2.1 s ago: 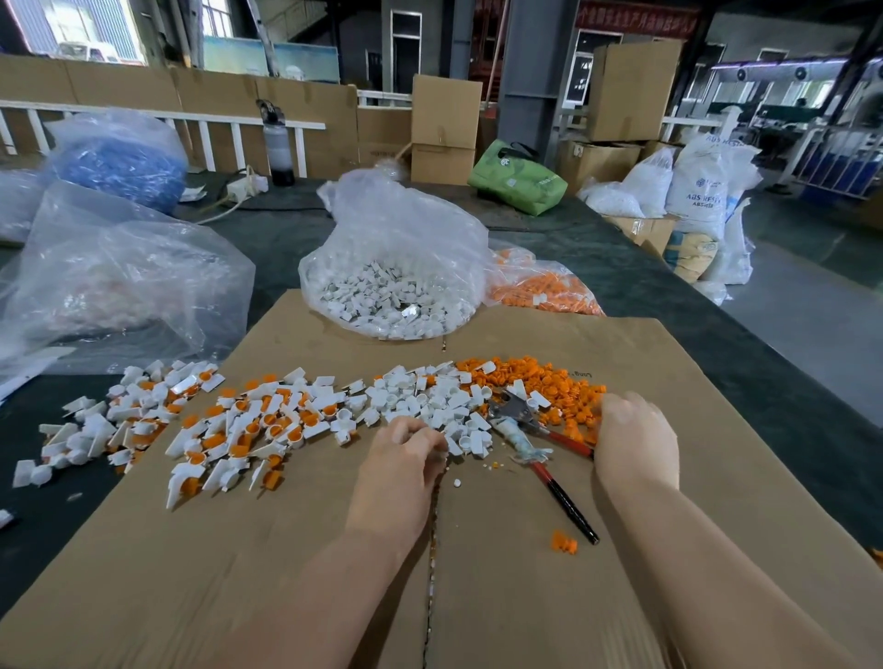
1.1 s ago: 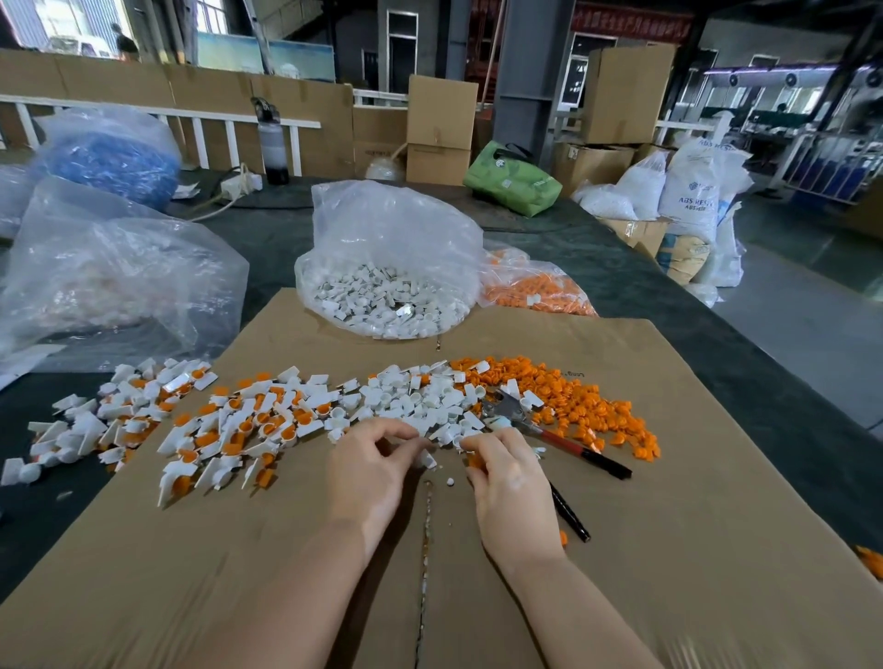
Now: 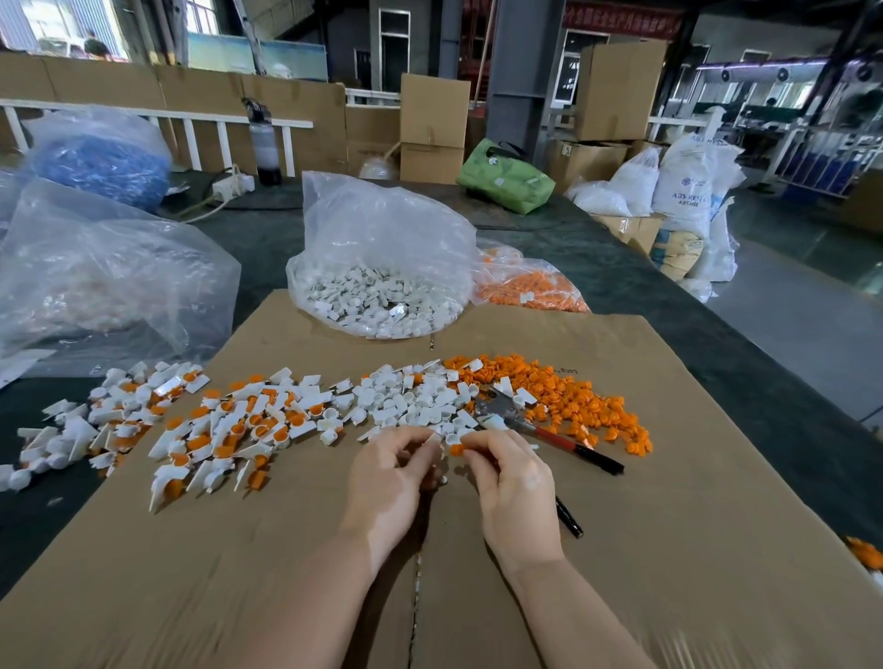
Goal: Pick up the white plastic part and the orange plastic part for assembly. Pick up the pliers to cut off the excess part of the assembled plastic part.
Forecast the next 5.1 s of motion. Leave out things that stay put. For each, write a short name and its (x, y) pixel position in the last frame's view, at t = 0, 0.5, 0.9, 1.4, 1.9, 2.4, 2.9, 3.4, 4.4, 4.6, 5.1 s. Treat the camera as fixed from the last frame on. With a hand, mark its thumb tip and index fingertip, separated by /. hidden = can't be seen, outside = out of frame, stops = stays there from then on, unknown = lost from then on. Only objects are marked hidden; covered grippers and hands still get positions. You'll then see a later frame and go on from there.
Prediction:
red and black pliers: (531, 436) (531, 436) (531, 436) (531, 436) (531, 436) (520, 436) (500, 421) (468, 469) (482, 452) (537, 433) (547, 440)
white plastic part: (436, 439) (437, 448) (440, 452) (435, 446) (436, 447) (429, 435) (420, 426) (411, 414) (411, 419) (425, 434) (432, 446)
orange plastic part: (455, 448) (452, 453) (451, 457) (445, 453) (447, 454) (441, 439) (432, 427) (418, 418) (421, 423) (430, 442) (437, 456)
left hand: (437, 440)/(444, 440) (436, 453)/(441, 448) (437, 457)/(442, 456) (431, 452)/(442, 435) (436, 449)/(445, 438) (436, 432)/(436, 423) (430, 422)/(426, 416) (411, 409)/(415, 408) (414, 416)/(417, 413) (419, 428)/(426, 419) (424, 430)/(435, 419)
right hand: (468, 446)/(457, 444) (455, 455)/(467, 473) (452, 460)/(464, 475) (446, 458)/(439, 429) (449, 457)/(440, 434) (505, 443)/(552, 412) (491, 417)/(510, 431) (452, 442)/(470, 480) (459, 455)/(479, 445) (508, 440)/(538, 428) (530, 446)/(561, 404)

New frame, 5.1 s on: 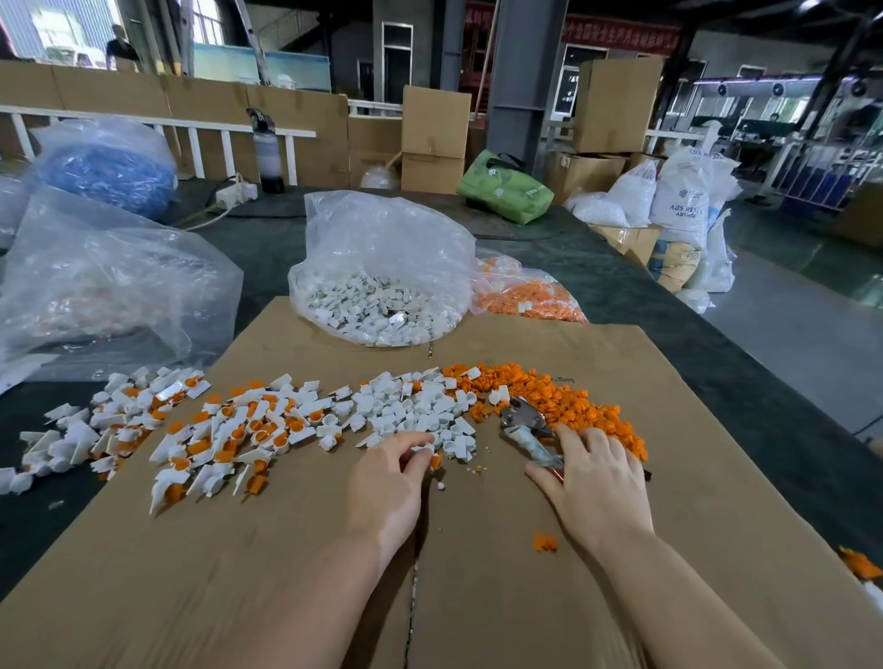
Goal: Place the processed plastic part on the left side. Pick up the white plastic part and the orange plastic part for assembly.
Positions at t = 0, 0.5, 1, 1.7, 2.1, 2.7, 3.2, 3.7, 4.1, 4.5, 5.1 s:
white plastic part: (429, 452) (430, 451) (436, 456) (438, 456) (436, 465) (398, 450) hidden hidden hidden hidden hidden
orange plastic part: (435, 462) (437, 464) (440, 466) (439, 464) (437, 472) (404, 444) hidden hidden hidden hidden hidden
white plastic part: hidden hidden hidden hidden hidden hidden hidden (418, 454) (433, 458) (444, 447) (450, 458)
orange plastic part: (545, 542) (545, 542) (545, 542) (545, 542) (545, 542) (445, 523) (452, 498) (458, 475) (462, 459) (457, 451) (459, 464)
left hand: (421, 436)/(433, 426) (424, 437)/(436, 425) (454, 468)/(450, 438) (447, 469)/(445, 437) (448, 473)/(453, 447) (406, 445)/(416, 426) (325, 436)/(336, 418) (423, 447)/(425, 442) (451, 459)/(441, 445) (446, 447)/(448, 445) (448, 460)/(450, 466)
right hand: (526, 454)/(556, 412) (488, 462)/(496, 440) (452, 470)/(448, 467) (463, 457)/(457, 455) (450, 476)/(448, 475) (418, 516)/(434, 504) (466, 455)/(463, 452) (466, 459)/(463, 462) (468, 456)/(464, 456) (465, 454)/(465, 455) (460, 465)/(472, 480)

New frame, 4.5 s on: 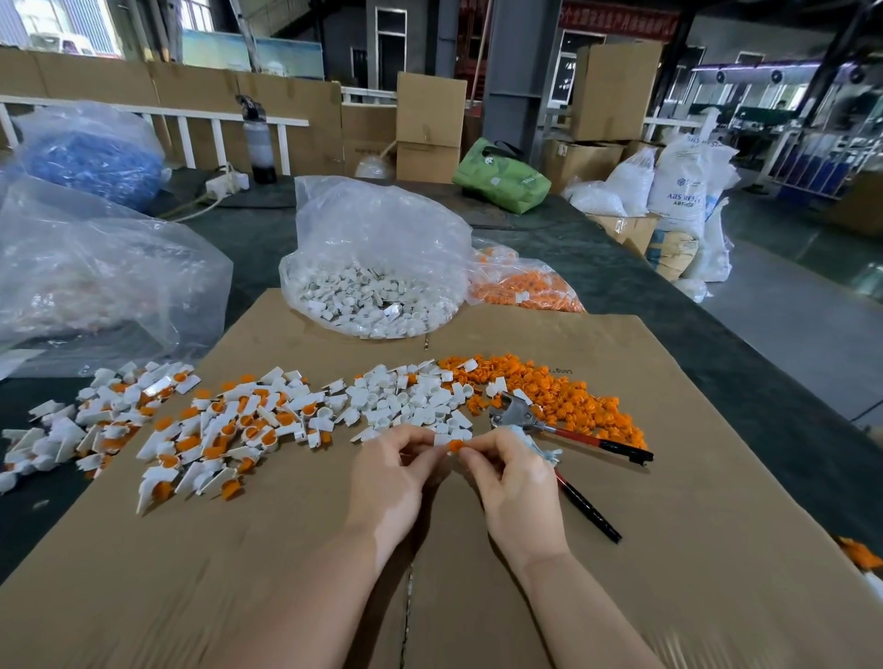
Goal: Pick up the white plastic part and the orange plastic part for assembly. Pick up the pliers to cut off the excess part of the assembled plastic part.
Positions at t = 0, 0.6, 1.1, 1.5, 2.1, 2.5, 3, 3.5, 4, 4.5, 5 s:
red and black pliers: (546, 450) (546, 450) (546, 450) (546, 450) (546, 450) (546, 450) (546, 450) (546, 450) (546, 450) (528, 437) (532, 434)
white plastic part: (440, 441) (446, 453) (448, 446) (443, 448) (440, 446) (438, 445) (439, 446) (439, 445) (440, 446) (433, 436) (424, 426)
orange plastic part: (454, 446) (456, 459) (448, 455) (450, 456) (451, 455) (449, 454) (450, 455) (449, 454) (451, 455) (444, 443) (434, 429)
left hand: (442, 441)/(444, 439) (445, 455)/(447, 460) (431, 448)/(438, 442) (434, 449)/(439, 443) (444, 449)/(439, 449) (440, 450)/(437, 447) (444, 449)/(443, 449) (442, 452)/(441, 450) (446, 452)/(442, 448) (441, 441)/(439, 442) (431, 428)/(430, 430)
right hand: (463, 448)/(462, 450) (457, 460)/(469, 475) (450, 463)/(449, 435) (452, 456)/(445, 438) (453, 458)/(446, 439) (450, 461)/(447, 432) (448, 460)/(445, 440) (450, 460)/(447, 443) (449, 460)/(448, 445) (500, 453)/(526, 415) (518, 438)/(546, 433)

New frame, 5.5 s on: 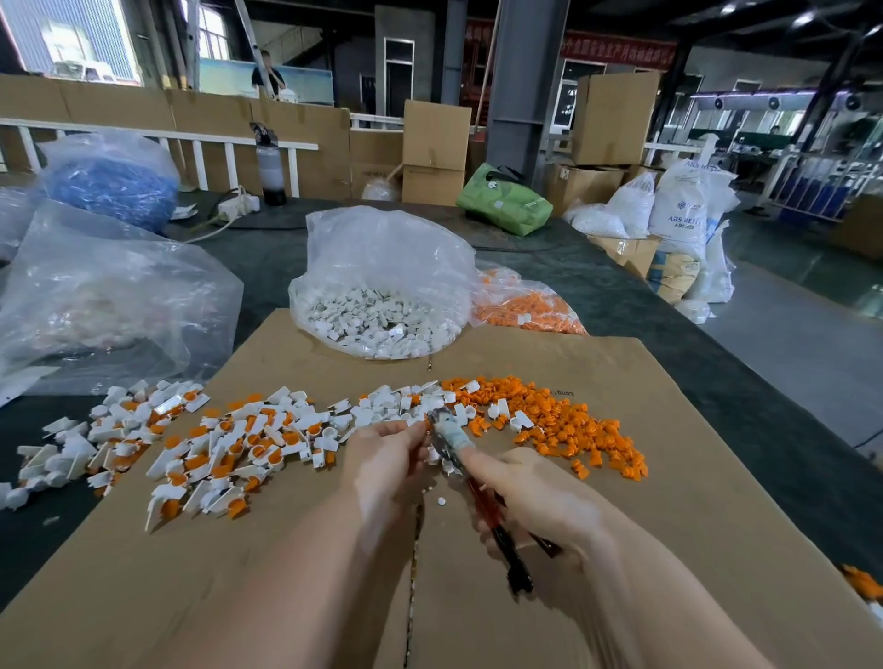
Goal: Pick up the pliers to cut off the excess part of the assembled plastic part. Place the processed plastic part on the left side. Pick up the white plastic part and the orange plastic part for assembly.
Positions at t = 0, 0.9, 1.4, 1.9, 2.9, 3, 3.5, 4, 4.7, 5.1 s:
red and black pliers: (477, 486) (476, 473) (505, 462) (535, 466) stops
white plastic part: (418, 425) (413, 422) (402, 437) (440, 463) (435, 481) (435, 472) hidden hidden hidden hidden
orange plastic part: (426, 428) (417, 436) (412, 441) (439, 474) hidden hidden (335, 448) hidden hidden hidden
left hand: (423, 426)/(427, 433) (418, 428)/(418, 435) (408, 437)/(408, 447) (431, 451)/(441, 444) (450, 485)/(450, 456) (448, 480)/(448, 452) (324, 460)/(341, 429) (394, 447)/(396, 438) (444, 471)/(446, 461) (437, 458)/(435, 434)
right hand: (453, 452)/(459, 497) (460, 490)/(468, 484) (479, 471)/(511, 462) (464, 475)/(452, 455) (447, 485)/(444, 487) (444, 479)/(443, 481) (461, 470)/(459, 479) (504, 455)/(498, 456) (580, 433)/(586, 430) (472, 459)/(461, 448)

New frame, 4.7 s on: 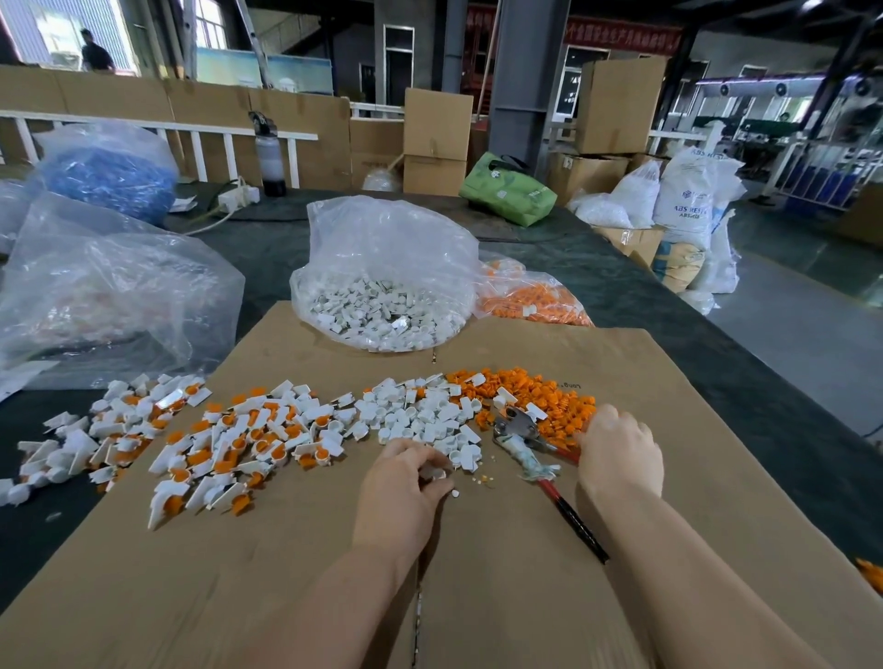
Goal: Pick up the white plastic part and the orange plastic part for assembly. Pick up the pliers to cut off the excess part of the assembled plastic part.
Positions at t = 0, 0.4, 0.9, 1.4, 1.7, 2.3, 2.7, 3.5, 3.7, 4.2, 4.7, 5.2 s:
red and black pliers: (542, 457) (542, 457) (542, 457) (542, 457) (542, 457) (542, 457) (542, 457) (542, 455) (534, 453) (496, 480) stops
white plastic part: (436, 473) (438, 461) (444, 455) (454, 470) (450, 461) (447, 461) (447, 460) (439, 447) (436, 441) (425, 427) (421, 423) (423, 438)
orange plastic part: hidden (472, 460) (454, 464) (461, 474) (459, 472) (454, 468) (455, 469) (450, 452) (447, 445) (435, 429) (433, 435) (431, 440)
left hand: (451, 466)/(453, 456) (443, 453)/(442, 429) (445, 447)/(454, 451) (453, 462)/(461, 454) (446, 455)/(453, 450) (441, 458)/(455, 447) (446, 457)/(455, 446) (446, 452)/(446, 438) (444, 448)/(443, 432) (432, 431)/(429, 421) (426, 428)/(425, 416) (432, 444)/(431, 433)
right hand: (589, 427)/(595, 423) (479, 454)/(467, 443) (460, 465)/(466, 475) (461, 475)/(470, 490) (450, 473)/(457, 479) (455, 473)/(447, 451) (455, 471)/(447, 450) (530, 461)/(572, 438) (523, 457)/(551, 454) (477, 443)/(503, 493) (461, 479)/(486, 497) (474, 488)/(496, 492)

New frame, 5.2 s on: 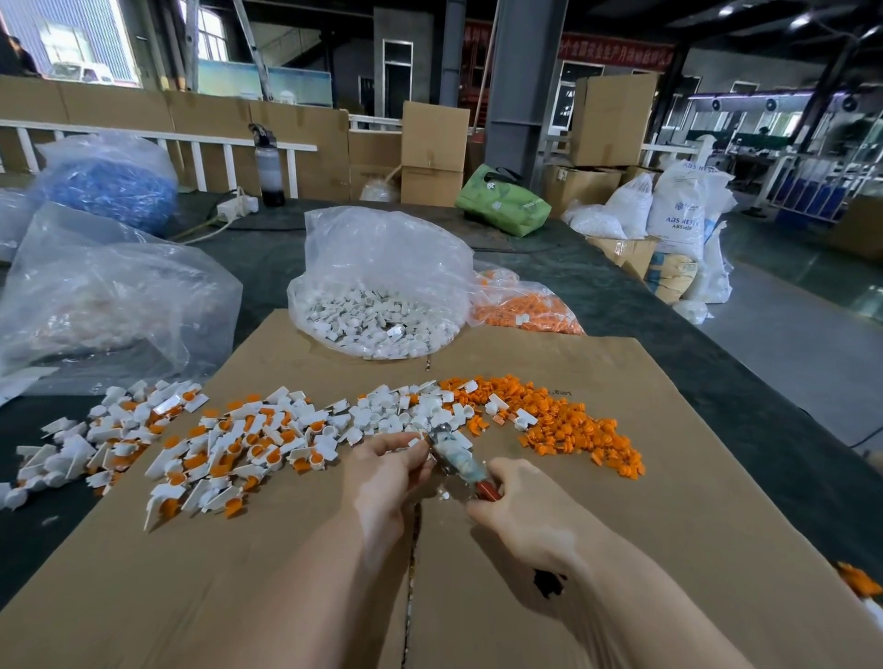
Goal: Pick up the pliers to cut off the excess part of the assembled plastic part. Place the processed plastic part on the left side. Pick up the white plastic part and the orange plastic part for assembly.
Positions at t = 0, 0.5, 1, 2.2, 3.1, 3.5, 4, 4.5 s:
red and black pliers: (480, 481) (518, 463) (531, 465) stops
white plastic part: (415, 443) (412, 444) (437, 465) (432, 476) hidden hidden hidden hidden
orange plastic part: (423, 445) (422, 451) (436, 476) hidden hidden hidden hidden hidden
left hand: (424, 449)/(423, 438) (413, 445)/(417, 430) (423, 452)/(433, 435) (443, 481)/(444, 456) (333, 458)/(342, 426) (372, 455)/(383, 438) (429, 461)/(447, 438) (458, 477)/(462, 460)
right hand: (463, 492)/(484, 495) (490, 468)/(526, 456) (455, 481)/(450, 467) (440, 481)/(443, 485) (565, 443)/(551, 431) (573, 442)/(556, 423) (568, 441)/(562, 432) (570, 441)/(562, 434)

